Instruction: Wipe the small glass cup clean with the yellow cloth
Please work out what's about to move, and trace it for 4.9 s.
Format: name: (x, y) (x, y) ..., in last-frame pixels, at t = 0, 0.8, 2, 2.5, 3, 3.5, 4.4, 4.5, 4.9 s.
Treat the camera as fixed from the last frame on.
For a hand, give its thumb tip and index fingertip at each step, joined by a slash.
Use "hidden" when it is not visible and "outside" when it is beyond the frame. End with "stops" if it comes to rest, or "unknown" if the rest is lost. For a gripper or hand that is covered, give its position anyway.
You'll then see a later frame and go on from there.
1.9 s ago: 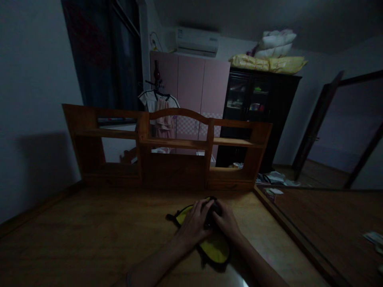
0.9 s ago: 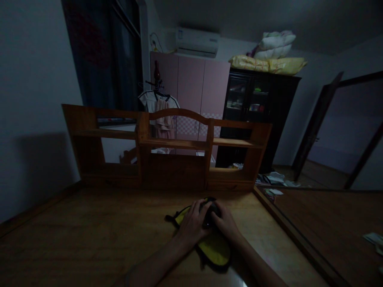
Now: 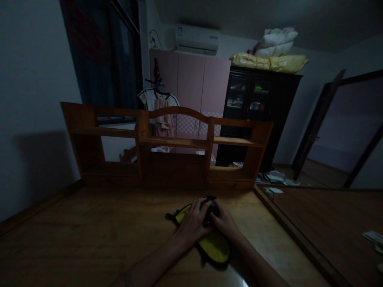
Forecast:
yellow cloth with dark edging: (209, 234) (210, 234) (210, 233) (210, 234) (210, 235) (211, 236) (208, 233) (210, 232) (190, 212)
left hand: (211, 225)/(214, 203) (210, 225)/(214, 204) (211, 226)/(214, 203) (211, 226)/(214, 204) (212, 227)/(215, 204) (210, 229)/(215, 204) (211, 228)/(214, 202) (211, 227)/(214, 202) (202, 218)/(213, 206)

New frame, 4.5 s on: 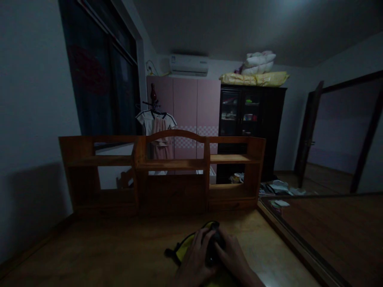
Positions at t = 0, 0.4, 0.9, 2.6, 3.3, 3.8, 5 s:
yellow cloth with dark edging: (215, 271) (191, 245) (187, 247) hidden (197, 242) (196, 243) (205, 256)
left hand: (215, 264)/(216, 232) (206, 252)/(215, 235) (210, 257)/(215, 231) unknown

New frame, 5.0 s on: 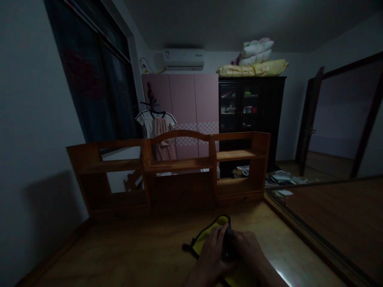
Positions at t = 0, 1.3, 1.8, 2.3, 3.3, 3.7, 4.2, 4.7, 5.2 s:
yellow cloth with dark edging: (220, 249) (231, 262) (232, 265) (232, 268) (231, 265) (232, 265) (223, 270) (223, 268) (230, 258)
left hand: (234, 265)/(228, 225) (234, 267)/(231, 232) (234, 268)/(232, 233) (235, 266)/(230, 236) (234, 263)/(230, 228) (236, 263)/(228, 225) (226, 248)/(225, 224) (226, 246)/(234, 230) (234, 255)/(230, 227)

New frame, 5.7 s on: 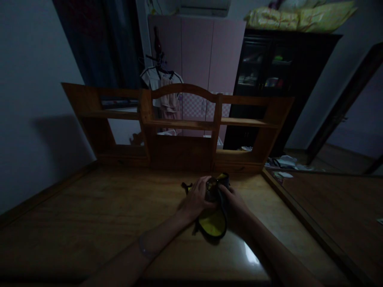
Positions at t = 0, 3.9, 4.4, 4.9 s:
small glass cup: (211, 191) (219, 202) (212, 191) (211, 191)
left hand: (217, 202)/(212, 178) (228, 218)/(223, 186) (222, 202)/(214, 176) (218, 198)/(212, 175)

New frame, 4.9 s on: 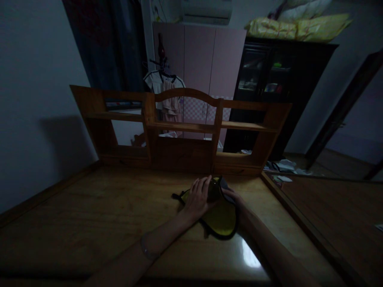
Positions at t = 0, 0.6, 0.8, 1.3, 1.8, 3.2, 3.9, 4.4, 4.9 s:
small glass cup: (212, 192) (209, 193) (209, 193) (206, 188) (210, 197) (210, 198) (215, 199) (215, 202) (209, 197)
yellow cloth with dark edging: (217, 210) (216, 210) (216, 210) (214, 211) (217, 213) (213, 217) (213, 220) (216, 219) (206, 218)
left hand: (218, 199)/(213, 177) (215, 202)/(212, 179) (216, 203)/(212, 179) (211, 194)/(206, 176) (208, 194)/(214, 183) (210, 199)/(214, 184) (216, 208)/(222, 186) (220, 212)/(222, 186) (212, 201)/(214, 180)
right hand: (222, 190)/(217, 184) (217, 192)/(215, 182) (219, 188)/(214, 183) (217, 191)/(212, 187) (215, 194)/(220, 182) (219, 191)/(217, 186) (217, 194)/(214, 191) (219, 194)/(216, 191) (217, 191)/(212, 188)

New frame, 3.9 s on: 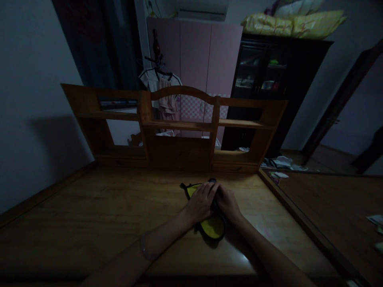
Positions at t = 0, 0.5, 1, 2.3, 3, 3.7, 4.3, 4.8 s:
yellow cloth with dark edging: (211, 217) (214, 217) (204, 216) (206, 215) (213, 203) (218, 194) (216, 196) (211, 217)
left hand: (214, 205)/(220, 184) (218, 209)/(220, 184) (210, 199)/(212, 177) (215, 205)/(217, 182) (212, 205)/(216, 183) (212, 201)/(216, 182) (214, 209)/(215, 181) (217, 212)/(217, 184)

